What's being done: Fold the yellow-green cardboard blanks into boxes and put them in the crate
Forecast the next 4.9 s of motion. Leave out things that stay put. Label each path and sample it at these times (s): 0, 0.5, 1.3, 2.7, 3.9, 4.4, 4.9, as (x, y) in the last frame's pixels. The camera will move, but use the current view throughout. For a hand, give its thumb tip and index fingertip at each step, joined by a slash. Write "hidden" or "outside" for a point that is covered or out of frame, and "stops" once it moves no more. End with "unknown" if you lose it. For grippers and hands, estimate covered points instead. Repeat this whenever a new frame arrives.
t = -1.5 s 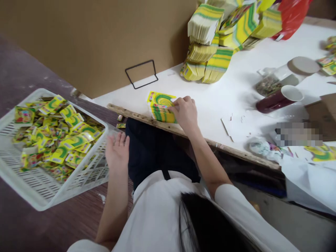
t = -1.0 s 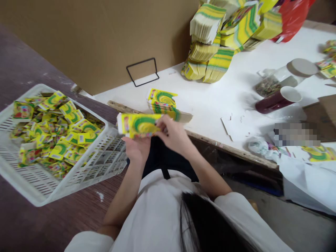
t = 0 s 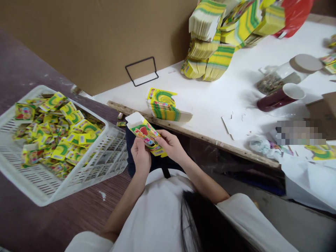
yellow-green cardboard box: (147, 134) (149, 138) (165, 146) (163, 140) hidden hidden hidden
yellow-green cardboard box: hidden hidden hidden (162, 97) (138, 134) (145, 138) (146, 132)
left hand: (139, 136)/(146, 137) (133, 132)/(136, 129) (166, 152)/(165, 137) (163, 149)/(161, 132) (130, 133)/(144, 125) (139, 141)/(148, 129) (132, 133)/(148, 131)
right hand: (154, 138)/(150, 135) (158, 140)/(152, 139) (161, 142)/(156, 130) (166, 145)/(166, 126) (154, 142)/(157, 139) (154, 148)/(159, 147) (151, 146)/(155, 137)

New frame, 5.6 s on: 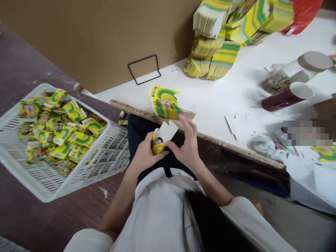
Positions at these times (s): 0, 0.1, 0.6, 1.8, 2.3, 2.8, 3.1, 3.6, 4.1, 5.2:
yellow-green cardboard box: (160, 141) (162, 140) (163, 140) (160, 140) (161, 140) (84, 128) stops
yellow-green cardboard box: hidden hidden hidden hidden (166, 95) (166, 95) (165, 95) (149, 137) (147, 138) (166, 147)
left hand: (168, 152)/(160, 135) (169, 151)/(161, 132) (166, 151)/(163, 135) (163, 149)/(162, 136) (164, 148)/(162, 135) (95, 134)/(108, 129) (132, 130)/(136, 127) (147, 135)/(151, 124) (133, 137)/(147, 133) (169, 152)/(163, 134)
right hand: (164, 142)/(171, 122) (165, 139)/(173, 118) (162, 145)/(157, 126) (164, 148)/(160, 142) (163, 144)/(160, 132) (177, 102)/(178, 100) (176, 100)/(175, 101) (159, 144)/(162, 142) (150, 153)/(156, 141) (163, 141)/(158, 136)

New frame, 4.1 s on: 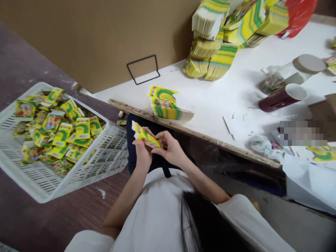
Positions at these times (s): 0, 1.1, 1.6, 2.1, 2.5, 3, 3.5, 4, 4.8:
yellow-green cardboard box: (146, 137) (165, 146) (162, 139) (163, 142) (165, 141) (69, 123) (64, 130) stops
yellow-green cardboard box: hidden hidden hidden hidden (165, 94) (165, 94) (161, 97) (148, 136) (152, 136)
left hand: (132, 136)/(147, 133) (169, 152)/(163, 134) (164, 147)/(158, 131) (166, 152)/(162, 135) (163, 151)/(163, 136) (82, 126)/(104, 118) (137, 128)/(143, 124) (149, 134)/(156, 129) (149, 135)/(147, 135)
right hand: (149, 152)/(156, 140) (163, 140)/(157, 135) (167, 139)/(157, 128) (165, 148)/(162, 145) (164, 148)/(162, 134) (175, 105)/(176, 101) (173, 107)/(175, 107) (156, 146)/(161, 143) (157, 142)/(159, 139)

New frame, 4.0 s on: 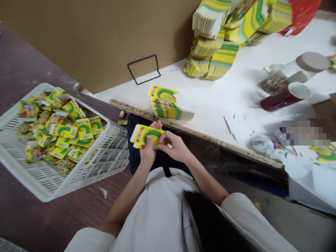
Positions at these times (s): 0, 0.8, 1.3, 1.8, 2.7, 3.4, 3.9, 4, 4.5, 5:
yellow-green cardboard box: (148, 137) (152, 136) (156, 143) (167, 143) (161, 141) (165, 143) (164, 142) (164, 140) (161, 140) (81, 128)
left hand: (149, 134)/(155, 129) (149, 135)/(147, 135) (160, 154)/(151, 126) (171, 150)/(165, 132) (165, 150)/(160, 135) (167, 151)/(164, 132) (165, 149)/(162, 138) (164, 147)/(162, 136) (163, 146)/(158, 134) (122, 126)/(93, 120)
right hand: (156, 146)/(161, 143) (156, 143)/(158, 139) (163, 147)/(157, 152) (160, 136)/(163, 128) (162, 146)/(154, 137) (166, 146)/(162, 146) (166, 148)/(163, 146) (166, 146)/(163, 139) (161, 142)/(161, 129) (172, 104)/(174, 100)

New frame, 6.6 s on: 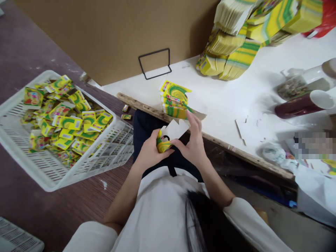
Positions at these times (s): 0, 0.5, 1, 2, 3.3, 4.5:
yellow-green cardboard box: (167, 139) (170, 143) (172, 144) (175, 140) (64, 144) (64, 144)
yellow-green cardboard box: hidden hidden hidden (178, 92) (176, 92) (163, 133)
left hand: (173, 150)/(166, 132) (173, 151)/(168, 134) (170, 149)/(167, 137) (173, 147)/(169, 133) (116, 123)/(119, 118) (153, 133)/(154, 127)
right hand: (168, 141)/(178, 115) (166, 149)/(162, 127) (174, 146)/(167, 141) (175, 145)/(172, 139) (182, 101)/(185, 98) (173, 137)/(171, 137)

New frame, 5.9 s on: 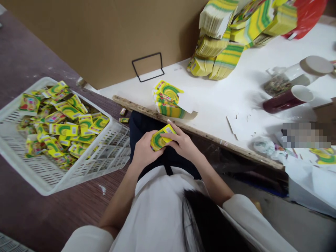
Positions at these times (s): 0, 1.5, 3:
yellow-green cardboard box: (163, 137) (103, 119) hidden
yellow-green cardboard box: (169, 92) (169, 92) (143, 129)
left hand: (163, 146)/(160, 133) (122, 131)/(114, 123) (126, 129)/(142, 120)
right hand: (168, 141)/(161, 134) (173, 121)/(175, 109) (153, 146)/(159, 140)

